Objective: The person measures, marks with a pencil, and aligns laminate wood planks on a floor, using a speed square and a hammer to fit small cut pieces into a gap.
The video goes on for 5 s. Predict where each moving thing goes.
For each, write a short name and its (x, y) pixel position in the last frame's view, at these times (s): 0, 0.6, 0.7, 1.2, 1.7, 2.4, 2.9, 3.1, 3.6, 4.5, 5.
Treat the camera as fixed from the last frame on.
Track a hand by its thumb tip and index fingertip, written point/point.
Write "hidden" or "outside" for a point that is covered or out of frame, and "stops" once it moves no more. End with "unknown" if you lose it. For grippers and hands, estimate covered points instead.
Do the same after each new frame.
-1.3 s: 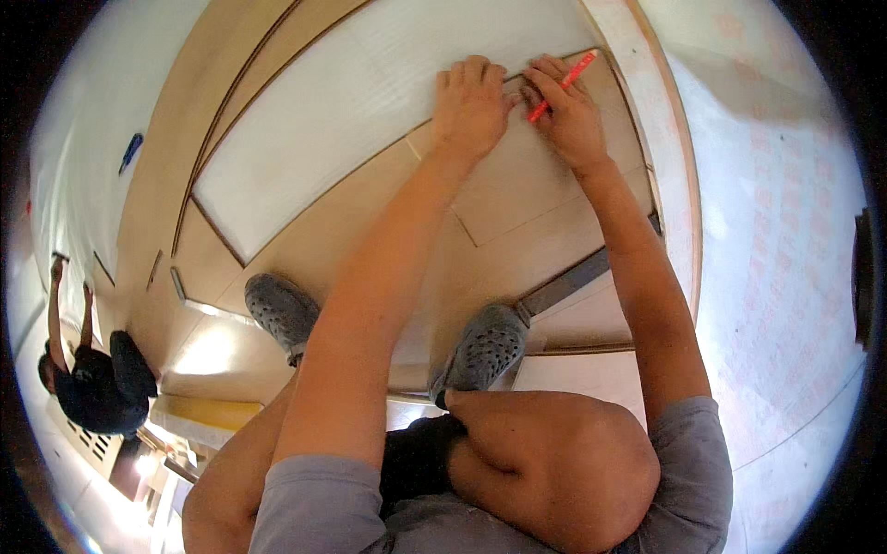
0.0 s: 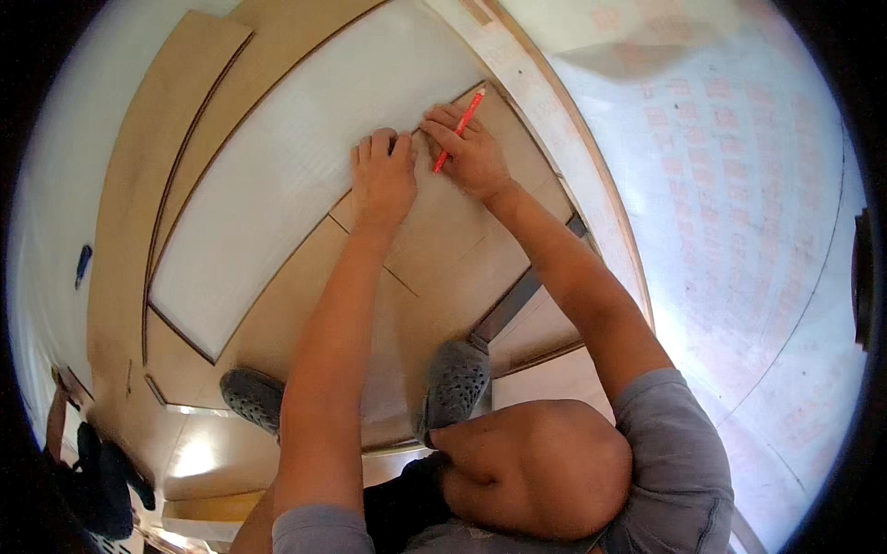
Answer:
red carpenter pencil: (459, 129) (564, 278) (568, 276) (571, 280) (530, 204) (499, 229) (506, 269) (513, 266) stops
black metal pull bar: (524, 288) (526, 283) (528, 284) (534, 283) (480, 222) (453, 197) stops
claw hammer with yellow-green handle: hidden (408, 456) (408, 456) (408, 456) (408, 456) (408, 456) (421, 447) (425, 444) (433, 439) (501, 428) (463, 279)
left hand: (413, 153)/(408, 137) (401, 156)/(404, 130) (396, 156)/(401, 131) (392, 158)/(400, 127) (394, 156)/(400, 125) (349, 181)/(351, 150) (188, 408)/(180, 410) (237, 385)/(230, 383) (454, 149)/(477, 138) (481, 164)/(504, 145) (481, 165)/(505, 154)
right hand: (440, 150)/(433, 127) (529, 262)/(554, 271) (534, 256)/(552, 270) (544, 264)/(552, 264) (482, 193)/(508, 202) (446, 233)/(482, 219) (474, 282)/(497, 258) (508, 336)/(516, 333) (432, 448)/(444, 447) (486, 429)/(501, 424) (441, 301)/(456, 284)

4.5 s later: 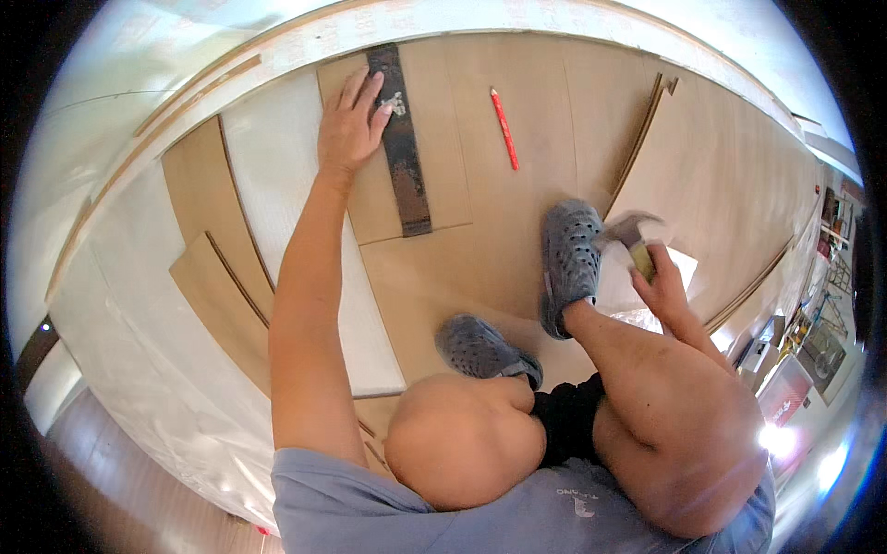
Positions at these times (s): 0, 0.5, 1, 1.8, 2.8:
claw hammer with yellow-green handle: (643, 260) (471, 184) (469, 189) (478, 175) (590, 153)
left hand: (387, 104)/(380, 76) (387, 105)/(388, 79) (388, 106)/(391, 81) (391, 112)/(393, 82) (419, 89)/(386, 101)
right hand: (633, 270)/(644, 253) (482, 211)/(482, 186) (491, 199)/(484, 180) (488, 181)/(490, 158) (572, 141)/(583, 141)

